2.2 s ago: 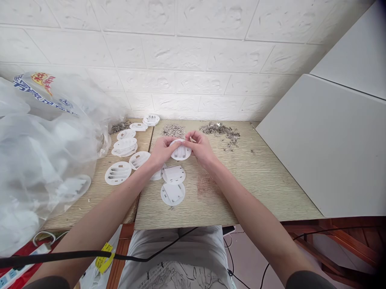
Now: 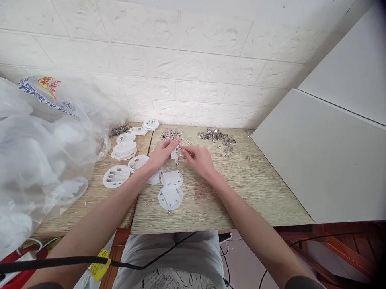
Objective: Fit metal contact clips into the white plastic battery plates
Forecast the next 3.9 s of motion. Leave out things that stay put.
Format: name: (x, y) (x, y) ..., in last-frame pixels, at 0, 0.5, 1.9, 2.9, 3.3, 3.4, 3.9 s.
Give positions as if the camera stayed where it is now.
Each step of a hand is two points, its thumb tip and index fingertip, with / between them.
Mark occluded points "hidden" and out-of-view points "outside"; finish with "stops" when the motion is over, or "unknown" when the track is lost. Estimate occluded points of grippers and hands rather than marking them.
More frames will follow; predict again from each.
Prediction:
right hand: (183, 150)/(177, 150) (182, 151)/(180, 156) (183, 154)/(178, 153) (184, 157)/(179, 160) (185, 153)/(180, 153) stops

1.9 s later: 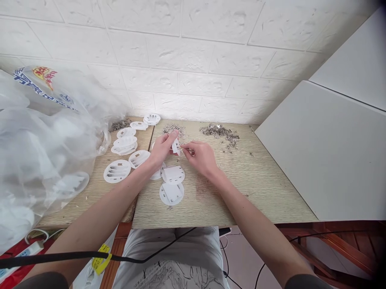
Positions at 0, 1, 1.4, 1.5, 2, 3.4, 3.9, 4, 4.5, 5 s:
left hand: (180, 129)/(177, 143) (182, 137)/(178, 146) (179, 131)/(178, 141) (179, 131)/(178, 141) (182, 133)/(177, 141) (178, 134)/(176, 141) (182, 134)/(177, 141) (181, 133)/(178, 140) (177, 133)/(176, 140) (176, 135)/(177, 143)

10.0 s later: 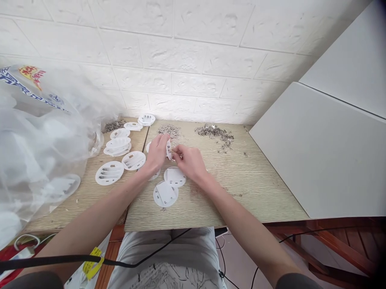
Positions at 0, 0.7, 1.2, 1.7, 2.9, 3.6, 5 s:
round white plastic battery plate: (169, 149) (169, 151) (172, 146) (178, 151) (170, 148) stops
thin wooden stick: (173, 152) (175, 150) (192, 140) (197, 138) (177, 150) stops
left hand: (168, 135)/(168, 145) (170, 136)/(168, 146) (169, 135)/(174, 139) (180, 143)/(183, 143) (169, 130)/(175, 145) (169, 133)/(168, 148) (171, 134)/(168, 148)
right hand: (175, 154)/(172, 154) (178, 153)/(173, 151) (187, 143)/(184, 139) (188, 141)/(190, 135) (177, 150)/(179, 158) (180, 150)/(176, 151) (178, 150)/(177, 154)

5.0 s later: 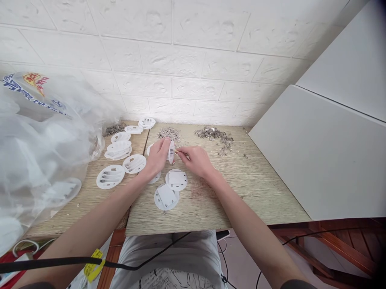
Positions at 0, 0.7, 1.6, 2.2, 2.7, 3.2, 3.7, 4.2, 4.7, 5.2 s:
left hand: (171, 137)/(169, 150) (170, 139)/(168, 151) (168, 138)/(166, 150) (170, 141)/(168, 152) (167, 139)/(166, 150) (165, 140)/(165, 149) (161, 140)/(164, 147) (164, 139)/(164, 148) (165, 140)/(167, 148) (167, 144)/(170, 149)

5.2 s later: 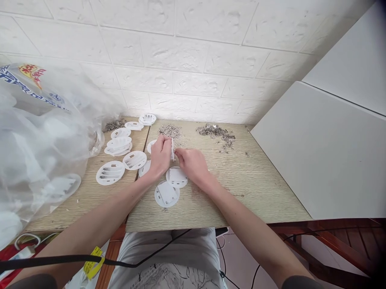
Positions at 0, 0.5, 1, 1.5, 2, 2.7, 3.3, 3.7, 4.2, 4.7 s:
round white plastic battery plate: (173, 149) (172, 150) (171, 148) (169, 147) (175, 145) (182, 143) (182, 156) stops
thin wooden stick: (176, 152) (176, 153) (175, 152) (176, 152) (186, 144) (191, 144) (187, 143) (187, 146) stops
right hand: (180, 154)/(178, 161) (181, 156)/(177, 160) (176, 152)/(177, 159) (178, 152)/(179, 161) (178, 142)/(180, 149) (185, 143)/(184, 143) (183, 145)/(185, 150) (184, 152)/(185, 154) stops

